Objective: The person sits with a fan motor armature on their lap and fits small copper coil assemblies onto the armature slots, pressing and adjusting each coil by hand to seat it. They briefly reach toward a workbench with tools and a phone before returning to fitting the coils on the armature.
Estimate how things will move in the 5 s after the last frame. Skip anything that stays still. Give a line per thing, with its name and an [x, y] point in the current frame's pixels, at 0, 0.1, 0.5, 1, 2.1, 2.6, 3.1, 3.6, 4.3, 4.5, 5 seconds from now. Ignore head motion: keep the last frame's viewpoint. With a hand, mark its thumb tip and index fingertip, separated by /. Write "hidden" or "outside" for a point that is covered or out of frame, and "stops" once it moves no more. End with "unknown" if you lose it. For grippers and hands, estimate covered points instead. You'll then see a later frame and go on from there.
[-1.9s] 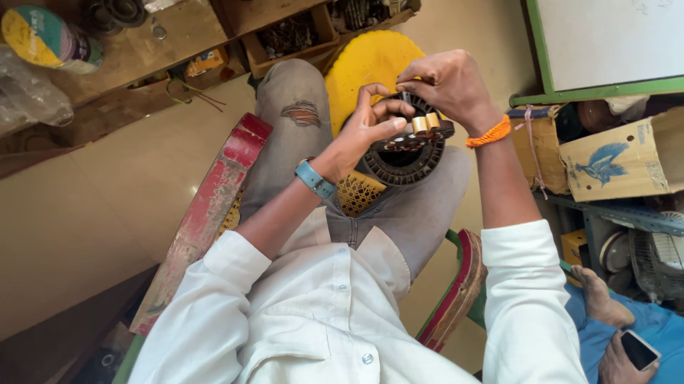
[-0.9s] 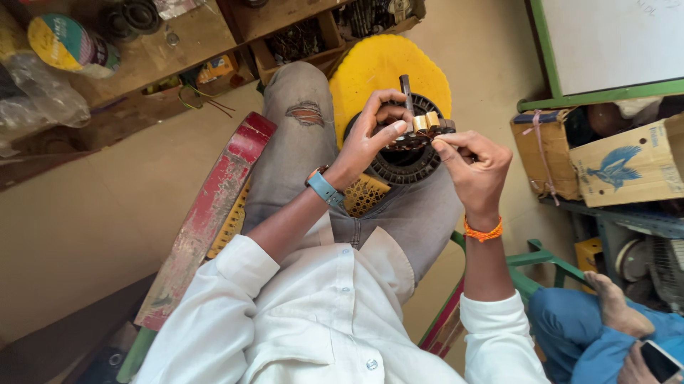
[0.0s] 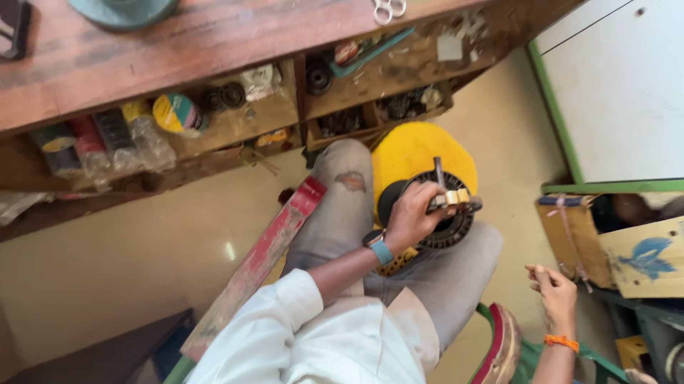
fan motor armature with shaft: [452, 199] [452, 202] [450, 204] [454, 210] [458, 207] [455, 203] [438, 203] [439, 200] [439, 189] stops
grey pen with blue end: hidden hidden outside outside outside outside [517, 100] [465, 259] [438, 231] stops
left hand: [453, 210]/[444, 197] [452, 211]/[445, 197] [451, 215]/[442, 201] [454, 222]/[446, 210] [461, 216]/[450, 203] [461, 210]/[451, 194] [432, 214]/[427, 199] [424, 203]/[415, 192] [417, 191]/[407, 181] [416, 193]/[406, 183] [411, 195]/[405, 183]
right hand: [536, 257]/[527, 258] [564, 242]/[554, 245] outside outside outside outside [486, 88]/[496, 82] [446, 237]/[451, 230] [424, 201]/[435, 200] stops

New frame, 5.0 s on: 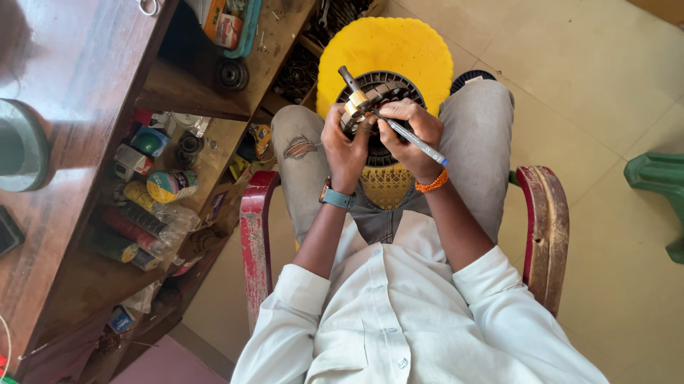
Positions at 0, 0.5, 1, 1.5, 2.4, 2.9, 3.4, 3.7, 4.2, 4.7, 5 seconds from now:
grey pen with blue end: [411, 139] [470, 115] [482, 84] [461, 68] [432, 82] [422, 86] [413, 94] [396, 109] [396, 100] [47, 50] [37, 49]
left hand: [372, 116]/[356, 109] [380, 122]/[339, 94] outside outside [347, 122]/[363, 117] [353, 120]/[368, 116] [363, 123]/[375, 114] [356, 132]/[363, 98] [360, 123]/[370, 107] [63, 46]/[42, 43] [46, 44]/outside
right hand: [376, 119]/[386, 111] [452, 78]/[458, 77] [503, 42]/[488, 40] [502, 23]/[471, 24] [420, 65]/[419, 64] [405, 77]/[407, 79] [396, 90]/[398, 86] [379, 111]/[382, 107] [393, 62]/[385, 76] unknown

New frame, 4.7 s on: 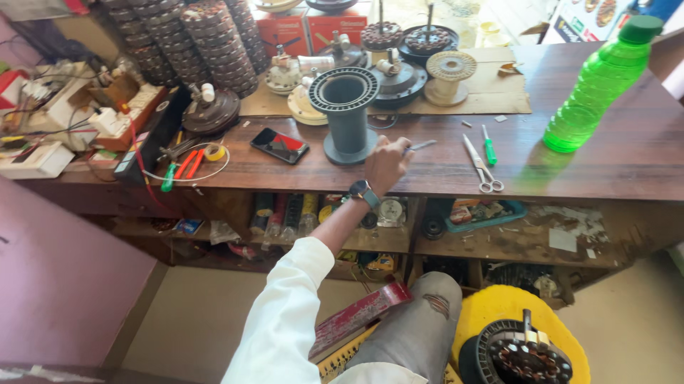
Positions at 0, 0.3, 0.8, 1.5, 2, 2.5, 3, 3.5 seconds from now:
fan motor armature with shaft: [531, 355] [531, 355] [531, 355] outside outside [524, 367] [512, 360] [523, 355]
left hand: [419, 149]/[414, 140] [413, 141]/[406, 119] [461, 289]/[467, 278] outside outside outside/[513, 351] [489, 367]/[492, 352] [501, 362]/[519, 323]

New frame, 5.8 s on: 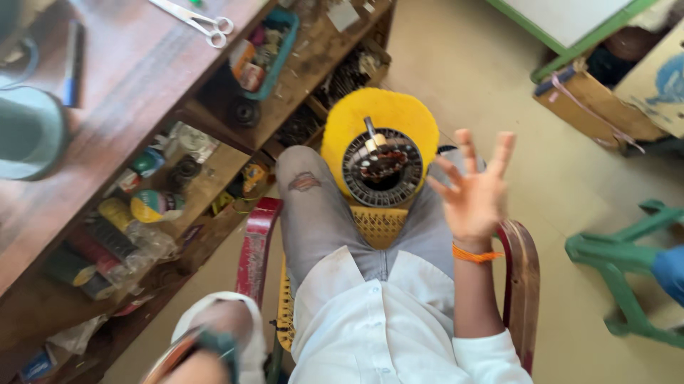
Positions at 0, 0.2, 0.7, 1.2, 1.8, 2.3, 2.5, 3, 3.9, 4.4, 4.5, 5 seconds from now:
right hand: [497, 185]/[504, 142] [522, 171]/[500, 119] [411, 176]/[418, 159] [416, 196]/[416, 194] [416, 132]/[410, 133] [378, 125]/[373, 123] [373, 119]/[368, 118] [407, 162]/[406, 162] [424, 212]/[421, 209] [409, 125]/[406, 122] [398, 121]/[395, 119] [385, 103]/[382, 105]

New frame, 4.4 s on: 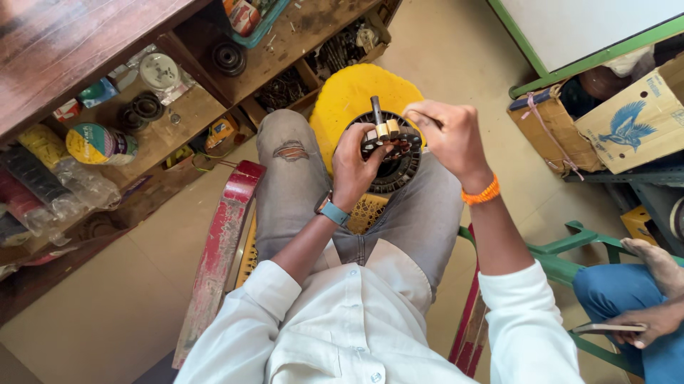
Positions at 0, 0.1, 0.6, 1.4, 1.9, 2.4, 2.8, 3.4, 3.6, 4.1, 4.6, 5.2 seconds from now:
left hand: [390, 146]/[375, 129] [390, 146]/[374, 129] [392, 147]/[374, 127] [369, 117]/[384, 118] [398, 149]/[382, 133] [395, 146]/[380, 134] [398, 148]/[379, 132] [378, 129]/[381, 117] [392, 142]/[385, 118] [396, 146]/[381, 134] [394, 148]/[382, 133] [374, 123]/[365, 98]
right hand: [415, 114]/[412, 111] [405, 108]/[402, 104] [388, 84]/[383, 86] [398, 142]/[397, 137] [429, 158]/[425, 152] [408, 122]/[409, 117] [388, 99]/[389, 97] [396, 133]/[399, 128] [404, 163]/[407, 159] [422, 132]/[422, 128] [411, 116]/[412, 111] [378, 105]/[380, 101]

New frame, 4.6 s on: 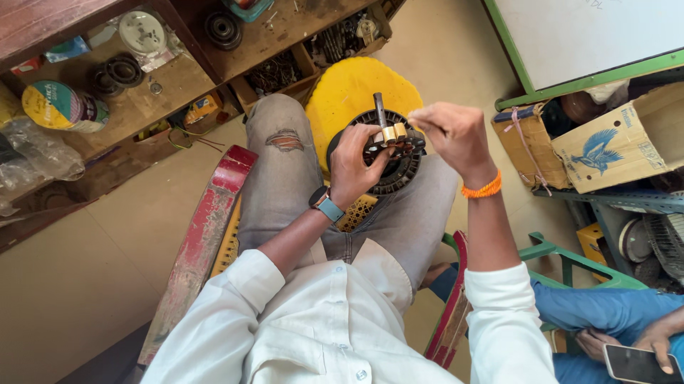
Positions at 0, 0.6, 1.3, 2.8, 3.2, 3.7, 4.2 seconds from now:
left hand: [391, 149]/[381, 133] [373, 121]/[365, 93] [395, 152]/[388, 124] [371, 119]/[364, 95] [375, 126]/[381, 120] [387, 141]/[384, 127] [394, 148]/[385, 130]
right hand: [412, 119]/[414, 114] [379, 102]/[381, 98] [399, 178]/[402, 176] [377, 101]/[379, 97] [392, 134]/[397, 132] [401, 150]/[403, 145] [415, 172]/[411, 168]

